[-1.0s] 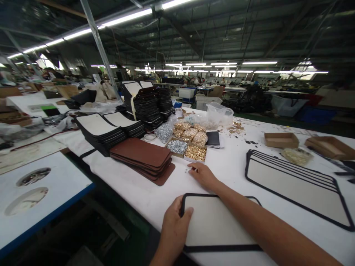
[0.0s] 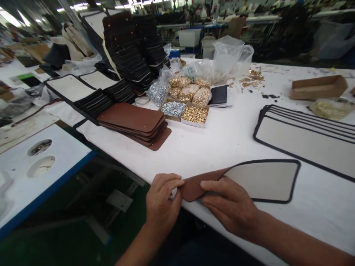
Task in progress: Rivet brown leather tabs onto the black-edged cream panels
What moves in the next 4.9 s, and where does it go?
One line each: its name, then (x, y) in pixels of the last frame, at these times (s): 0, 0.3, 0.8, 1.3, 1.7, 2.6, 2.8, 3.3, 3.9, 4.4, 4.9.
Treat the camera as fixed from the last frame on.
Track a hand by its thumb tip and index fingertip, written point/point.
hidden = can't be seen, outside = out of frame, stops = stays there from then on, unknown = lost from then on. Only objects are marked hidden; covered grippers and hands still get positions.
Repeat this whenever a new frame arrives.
black-edged cream panel with brown leather back: (240, 181) (242, 182) (241, 178) (233, 174) (228, 173) (219, 166) (219, 165) (219, 167) (220, 168) (226, 175) (233, 179)
left hand: (180, 185)/(185, 184) (185, 193)/(190, 191) (185, 194)/(196, 190) (186, 188)/(195, 182) (188, 185)/(194, 181) (188, 169)/(191, 174) (189, 169)/(191, 174) (188, 169)/(192, 171) (189, 173)/(192, 171) (189, 176)/(192, 174) (193, 185)/(194, 178)
right hand: (210, 201)/(203, 203) (212, 205)/(204, 206) (210, 200)/(204, 202) (205, 191)/(197, 190) (203, 188)/(198, 189) (196, 174)/(194, 174) (194, 173)/(192, 173) (195, 172)/(193, 172) (194, 172)/(191, 170) (194, 172)/(191, 172) (200, 154)/(202, 157)

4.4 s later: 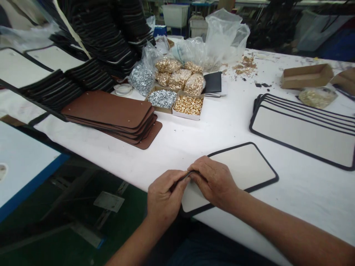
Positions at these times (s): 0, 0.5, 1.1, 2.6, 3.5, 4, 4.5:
black-edged cream panel with brown leather back: (229, 174) (238, 179) (179, 189) (227, 217) (191, 191) stops
left hand: (186, 178)/(190, 175) (192, 188)/(193, 180) (134, 193)/(137, 180) (202, 164)/(206, 155) (187, 169)/(196, 167) (186, 166)/(196, 161) (183, 147)/(188, 147)
right hand: (192, 173)/(189, 174) (200, 153)/(201, 155) (171, 132)/(170, 133) (249, 163)/(246, 166) (218, 177)/(213, 181) (215, 173)/(212, 176) (191, 151)/(188, 153)

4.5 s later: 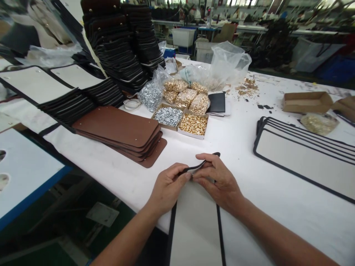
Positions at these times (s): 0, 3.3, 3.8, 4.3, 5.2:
black-edged cream panel with brown leather back: (196, 222) (213, 188) (213, 188) (219, 198) (230, 216)
pinch of small silver rivet parts: hidden hidden (165, 117) (179, 151) (189, 153)
right hand: (198, 177)/(195, 179) (166, 122)/(168, 116) (163, 120)/(166, 116) (183, 148)/(180, 149) (204, 158)/(199, 154)

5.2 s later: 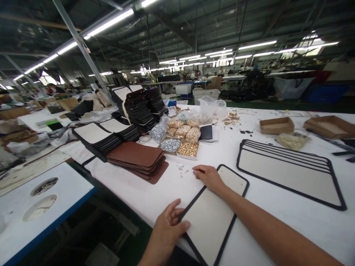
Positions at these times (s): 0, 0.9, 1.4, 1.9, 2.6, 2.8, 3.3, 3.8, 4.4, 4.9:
black-edged cream panel with brown leather back: (214, 214) (227, 211) (236, 218) (236, 219) (238, 221) (232, 217) (223, 219) (226, 220) stops
left hand: (189, 220)/(181, 200) (189, 194)/(187, 192) (187, 213)/(191, 211) (187, 222)/(196, 213) (192, 217)/(197, 214) (192, 212)/(197, 213) (192, 210)/(195, 217) (193, 209)/(196, 215) (193, 212)/(198, 210) (192, 215)/(196, 212)
right hand: (195, 172)/(192, 170) (202, 182)/(200, 182) (207, 218)/(203, 219) (207, 234)/(203, 234) (206, 233)/(201, 233) (201, 219)/(196, 220) (198, 215)/(195, 216) (198, 214)/(196, 215) (197, 212)/(193, 204) (198, 211)/(195, 211)

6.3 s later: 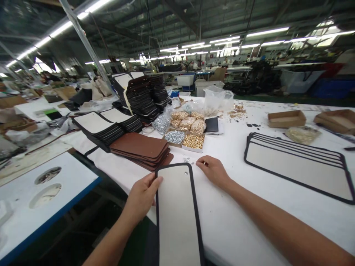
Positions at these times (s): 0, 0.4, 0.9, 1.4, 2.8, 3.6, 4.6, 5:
black-edged cream panel with brown leather back: (177, 218) (193, 244) (195, 254) (197, 252) (188, 243) (190, 248) (193, 243) (190, 242)
left hand: (164, 177)/(165, 179) (183, 206)/(190, 197) (187, 230)/(189, 225) (183, 237)/(193, 235) (186, 204)/(189, 207) (192, 206)/(196, 201) (189, 218)/(194, 214) (188, 216)/(194, 213)
right hand: (199, 163)/(199, 165) (207, 200)/(203, 202) (218, 252)/(211, 254) (217, 245)/(212, 245) (193, 206)/(189, 207) (196, 202)/(196, 202) (203, 207)/(200, 208) (200, 211)/(194, 205)

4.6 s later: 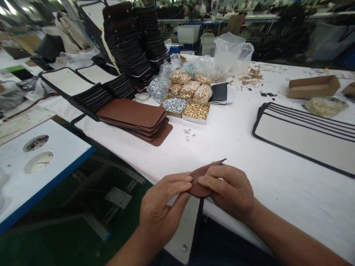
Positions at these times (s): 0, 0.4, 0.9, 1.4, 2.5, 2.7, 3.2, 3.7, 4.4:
black-edged cream panel with brown leather back: (190, 211) (187, 210) (186, 209) (188, 208) (122, 111) stops
black-edged cream panel: (307, 142) (307, 142) (307, 142) (307, 142) (307, 142) (307, 142) (307, 142) (321, 145) (224, 194)
left hand: (188, 191)/(194, 189) (187, 190)/(195, 188) (188, 192)/(196, 190) (190, 194)/(197, 192) (102, 103)/(114, 98) (107, 107)/(117, 101) unknown
right hand: (205, 181)/(201, 183) (201, 184)/(195, 179) (200, 184)/(193, 183) (203, 188)/(196, 184) (208, 156)/(206, 156) (206, 154)/(205, 160) (218, 138)/(214, 149) (270, 128)/(278, 118) (195, 136)/(193, 134)

